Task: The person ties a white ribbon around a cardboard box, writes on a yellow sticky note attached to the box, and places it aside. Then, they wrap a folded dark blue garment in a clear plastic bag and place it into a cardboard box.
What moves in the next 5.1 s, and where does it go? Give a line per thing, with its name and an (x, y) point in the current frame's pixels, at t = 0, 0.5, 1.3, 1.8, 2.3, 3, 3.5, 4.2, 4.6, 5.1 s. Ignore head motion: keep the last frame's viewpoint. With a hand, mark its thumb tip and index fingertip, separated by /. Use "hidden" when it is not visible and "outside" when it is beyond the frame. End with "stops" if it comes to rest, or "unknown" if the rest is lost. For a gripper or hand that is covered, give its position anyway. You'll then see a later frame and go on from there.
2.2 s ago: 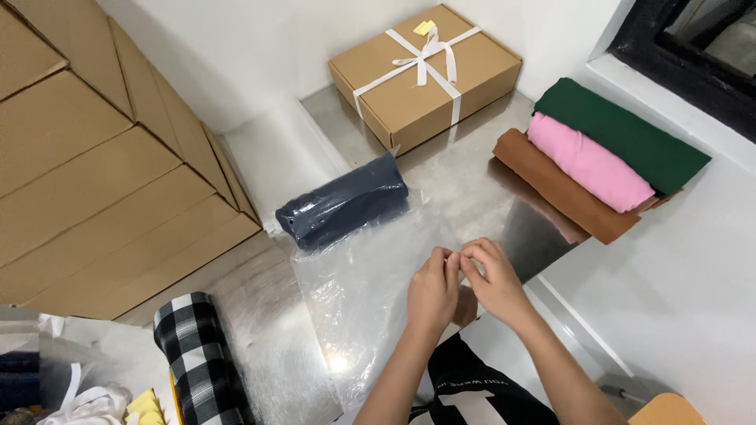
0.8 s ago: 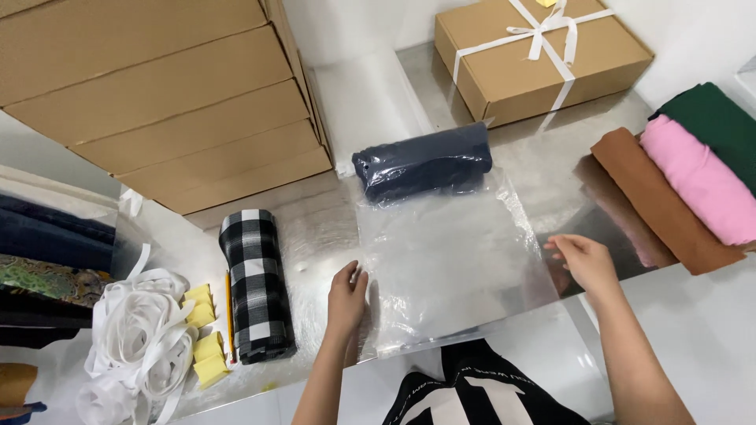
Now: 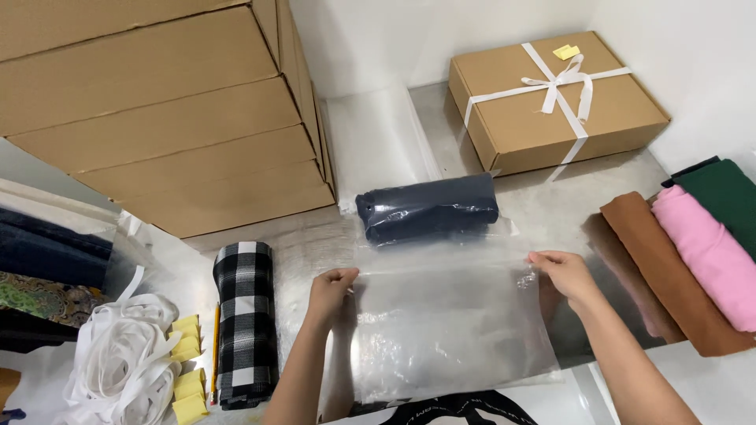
dark blue rolled garment in a clear plastic bag: (428, 213) (430, 180) (439, 256) (444, 262) (445, 269) (444, 269) (443, 269) (440, 267) (443, 275) (473, 270)
left hand: (357, 273)/(355, 275) (338, 144)/(342, 147) (359, 322)/(359, 333) (360, 319)/(359, 336) (394, 319)/(389, 309) (431, 344)/(425, 314) (394, 340)/(375, 312) (385, 340)/(371, 316) stops
right hand: (529, 256)/(528, 256) (535, 127)/(528, 135) (543, 308)/(543, 328) (542, 321)/(542, 333) (535, 314)/(540, 319) (443, 347)/(439, 312) (544, 322)/(531, 330) (424, 237)/(448, 239) (437, 279)/(442, 242) (484, 291)/(471, 236)

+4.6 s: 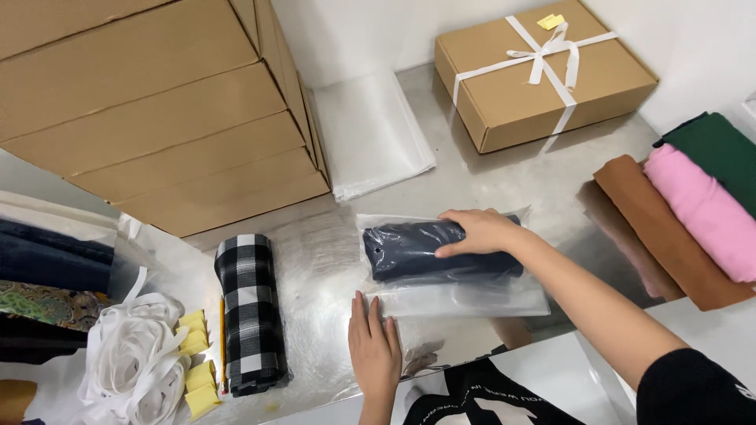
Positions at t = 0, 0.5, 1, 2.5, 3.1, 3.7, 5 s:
dark blue rolled garment in a clear plastic bag: (442, 251) (471, 245) (611, 232) hidden outside stops
brown cardboard box with hinged lid: hidden outside outside outside outside (514, 179) (447, 285)
left hand: (389, 319)/(376, 299) (388, 321)/(374, 300) (414, 303)/(401, 280) outside outside (484, 280)/(569, 228) (488, 244)/(507, 223)
right hand: (436, 255)/(439, 220) (483, 264)/(466, 211) (603, 248)/(635, 207) (297, 95)/(251, 56) (459, 36)/(427, 8) (726, 180)/(667, 186) (535, 279)/(532, 264)

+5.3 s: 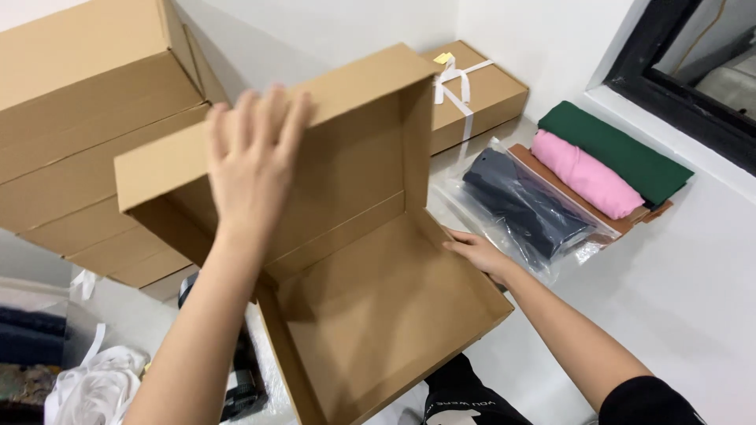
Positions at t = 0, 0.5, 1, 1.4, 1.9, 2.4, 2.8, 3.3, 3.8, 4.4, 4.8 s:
dark blue rolled garment in a clear plastic bag: (523, 207) (517, 205) (514, 200) (513, 199) (514, 163) (370, 232) (360, 272) (347, 281) (353, 279) (355, 273) (351, 263)
brown cardboard box with hinged lid: (348, 254) (334, 229) stops
left hand: (289, 124)/(302, 98) (335, 204)/(350, 173) (394, 267)/(390, 232) (384, 271)/(377, 247) (384, 268)/(375, 249) (255, 239)/(287, 238) (337, 320)/(305, 306) (310, 364)/(299, 306) (366, 327)/(369, 302) (384, 332)/(373, 295) (368, 320)/(361, 301)
right hand: (435, 246)/(433, 230) (510, 197)/(534, 180) (500, 206)/(545, 181) (507, 212)/(534, 184) (514, 175)/(519, 141) (385, 249)/(364, 211) (376, 279)/(353, 258) (363, 253)/(366, 258) (376, 276)/(373, 281) (409, 161)/(402, 151) (388, 150)/(391, 128)

